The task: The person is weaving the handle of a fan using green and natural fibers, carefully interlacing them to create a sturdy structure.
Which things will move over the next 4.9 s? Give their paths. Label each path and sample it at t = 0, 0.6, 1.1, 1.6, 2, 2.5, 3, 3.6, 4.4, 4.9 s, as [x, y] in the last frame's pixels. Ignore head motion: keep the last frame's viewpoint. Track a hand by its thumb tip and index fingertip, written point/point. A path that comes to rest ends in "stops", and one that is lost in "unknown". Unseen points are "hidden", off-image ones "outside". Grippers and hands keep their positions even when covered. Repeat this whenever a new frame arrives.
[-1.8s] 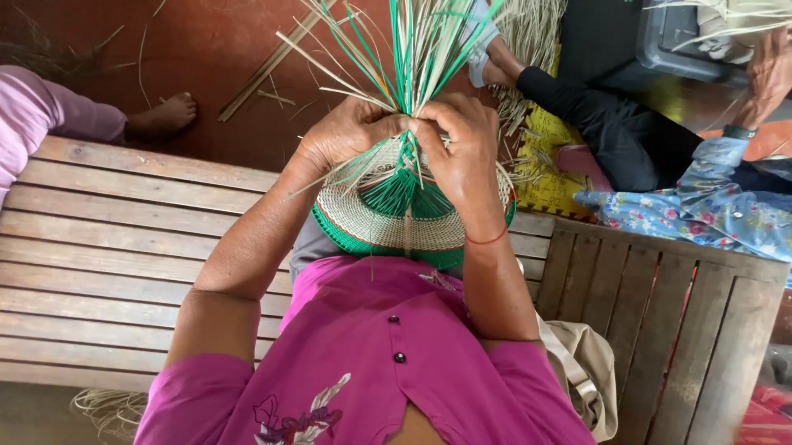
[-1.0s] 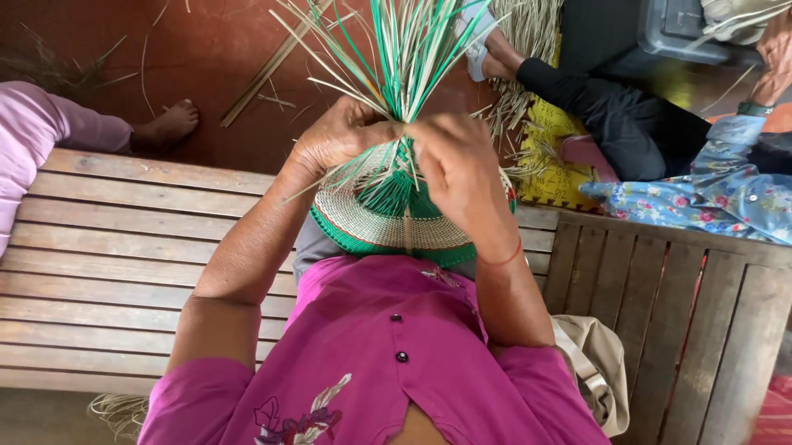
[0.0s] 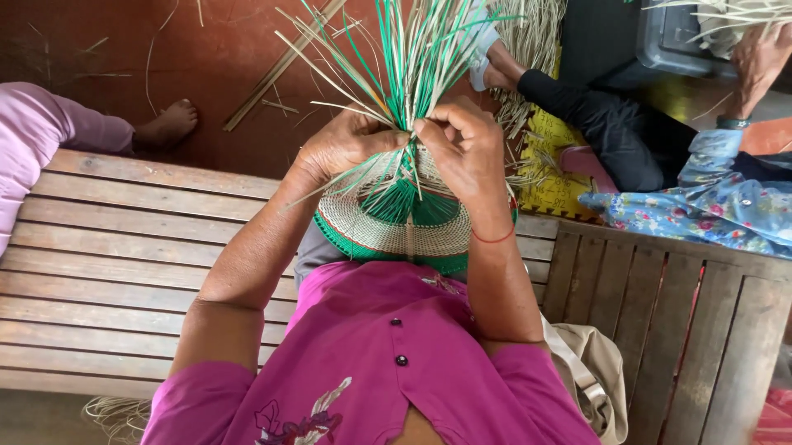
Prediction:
green and natural woven fan with loose fibers: [407, 194] [407, 194] [407, 194] [405, 195] [405, 196] [403, 196] [410, 197] [435, 196] [446, 200] [444, 201]
left hand: [411, 144]/[415, 140] [404, 141]/[410, 134] [405, 143]/[408, 143] [402, 144]/[407, 138] [404, 142]/[409, 137] [390, 141]/[392, 143] [413, 141]/[405, 149] [443, 139]/[448, 144] [448, 135]/[444, 149] [447, 136]/[454, 137]
right hand: [416, 124]/[426, 128] [413, 134]/[418, 141] [432, 119]/[431, 113] [415, 126]/[420, 125] [426, 125]/[426, 130] [428, 180]/[413, 175] [434, 184]/[425, 187] [460, 222]/[441, 195] [455, 129]/[463, 123] [461, 132]/[461, 124]

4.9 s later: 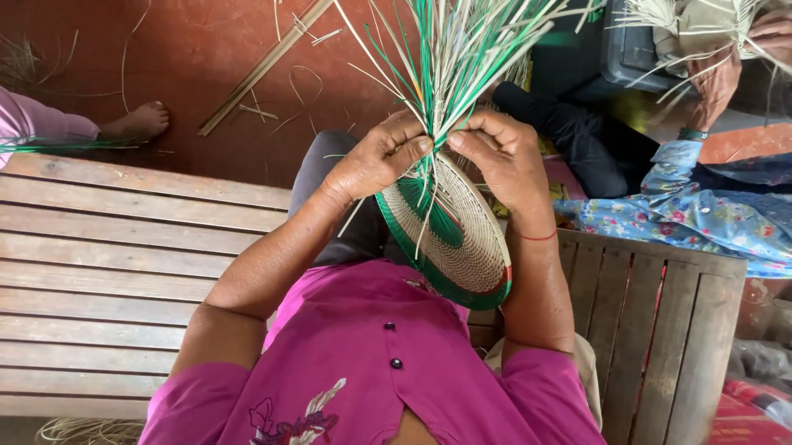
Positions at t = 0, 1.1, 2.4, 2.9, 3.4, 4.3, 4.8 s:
left hand: [434, 140]/[440, 142] [443, 137]/[417, 153] [438, 139]/[431, 152] [444, 137]/[434, 151] [445, 136]/[436, 148] [447, 137]/[440, 146] [443, 138]/[434, 149]
right hand: [447, 137]/[447, 129] [519, 62]/[510, 58] [446, 137]/[446, 127] [453, 138]/[449, 136] [446, 137]/[444, 131] [448, 138]/[452, 133] [452, 139]/[456, 140]

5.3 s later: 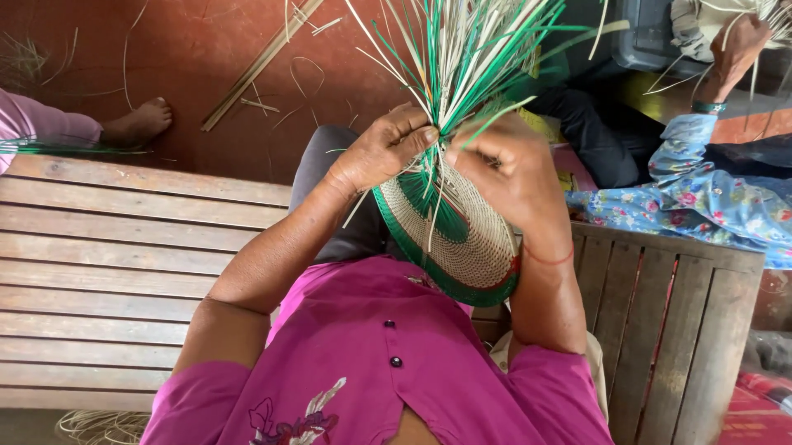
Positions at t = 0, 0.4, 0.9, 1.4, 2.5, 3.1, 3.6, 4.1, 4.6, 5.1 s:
green and natural woven fan with loose fibers: [436, 195] [420, 199] [430, 201] [430, 200] [433, 197] [427, 193] [423, 196] [424, 195] stops
left hand: [436, 133]/[430, 143] [437, 132]/[426, 147] [433, 138]/[420, 150] [440, 136]/[431, 150] [437, 136]/[420, 150] [426, 129]/[418, 141] [420, 128]/[430, 135] [424, 129]/[433, 133] [436, 134]/[425, 146] [429, 132]/[417, 147]
right hand: [450, 152]/[444, 155] [431, 189]/[426, 184] [478, 183]/[459, 167] [438, 164]/[424, 155] [450, 101]/[455, 104] [468, 116]/[467, 114] [446, 117]/[437, 109] [439, 127]/[438, 122] [428, 104]/[410, 102] [435, 105]/[441, 98]

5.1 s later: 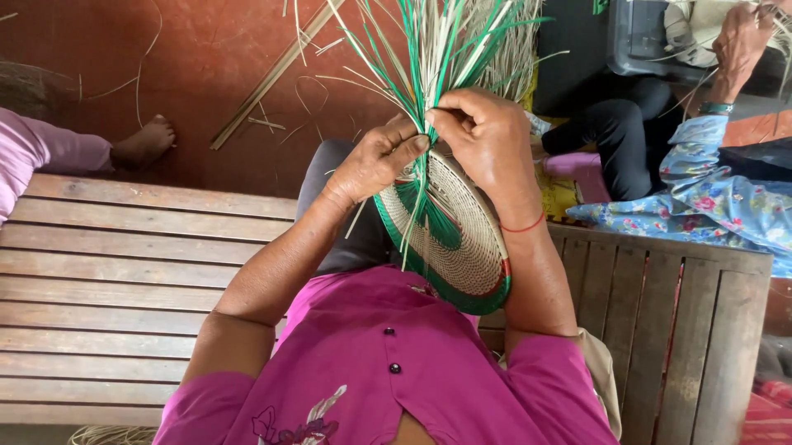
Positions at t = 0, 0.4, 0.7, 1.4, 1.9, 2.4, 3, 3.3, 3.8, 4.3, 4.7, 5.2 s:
green and natural woven fan with loose fibers: [428, 203] [421, 200] [404, 187] [422, 195] [430, 197] [441, 197] [435, 197] [433, 198] stops
left hand: [426, 142]/[415, 156] [413, 134]/[418, 142] [409, 130]/[416, 140] [426, 133]/[449, 136] [443, 130]/[466, 112] [444, 134]/[456, 144] [437, 133]/[453, 140] [437, 137]/[432, 154] [436, 131]/[439, 147] [435, 135]/[443, 141] [432, 137]/[442, 140] [442, 137]/[455, 139]
right hand: [430, 116]/[435, 109] [430, 148]/[427, 142] [406, 223]/[406, 236] [462, 239]/[446, 235] [449, 144]/[455, 128] [451, 111]/[446, 111] [472, 110]/[467, 93] [451, 130]/[467, 127] [461, 122]/[454, 128] [471, 119]/[460, 117] [459, 109]/[462, 112] [473, 114]/[470, 131]

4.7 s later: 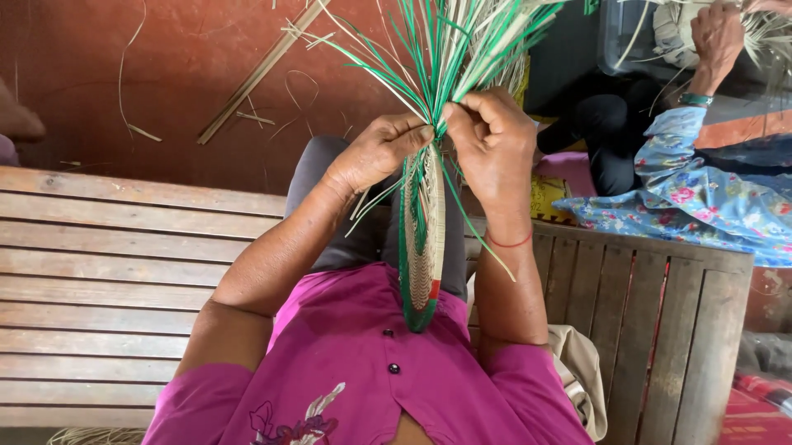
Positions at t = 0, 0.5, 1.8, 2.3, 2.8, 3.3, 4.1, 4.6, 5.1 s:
green and natural woven fan with loose fibers: [426, 195] [423, 198] [423, 196] [424, 197] [414, 209] [430, 190] [424, 198] stops
left hand: [426, 133]/[436, 136] [437, 133]/[450, 135] [432, 131]/[446, 129] [432, 133]/[446, 123] [429, 139]/[431, 144] [440, 144]/[460, 138] [427, 139]/[421, 154] [429, 138]/[424, 153] [435, 135]/[431, 151]
right hand: [454, 105]/[457, 108] [468, 111]/[465, 127] [443, 134]/[443, 130] [446, 139]/[449, 138] [400, 164]/[403, 172] [328, 277]/[350, 283] [460, 129]/[446, 131] [446, 123]/[448, 123] [444, 136]/[442, 129]

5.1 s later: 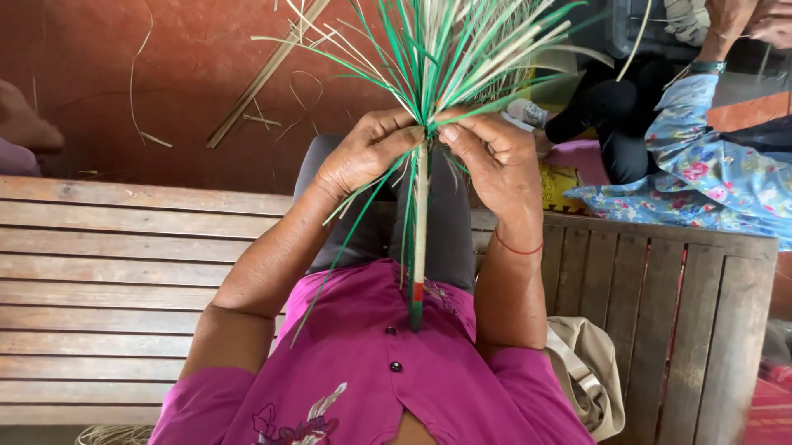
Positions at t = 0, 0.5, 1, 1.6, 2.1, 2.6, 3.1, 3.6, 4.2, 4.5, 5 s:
left hand: [430, 129]/[427, 144] [425, 117]/[426, 125] [426, 132]/[440, 131] [420, 130]/[442, 116] [415, 129]/[439, 117] [425, 129]/[443, 125] [421, 127]/[439, 127] [421, 129]/[437, 130] [427, 126]/[440, 130] [425, 126]/[436, 129] [422, 126]/[436, 125]
right hand: [440, 129]/[437, 122] [445, 123]/[435, 113] [436, 117]/[442, 119] [445, 110]/[453, 116] [445, 116]/[435, 113] [437, 113]/[442, 114] [442, 113]/[442, 119] [443, 105]/[449, 106] [439, 115]/[445, 113] [437, 126]/[436, 119] [430, 126]/[431, 120]

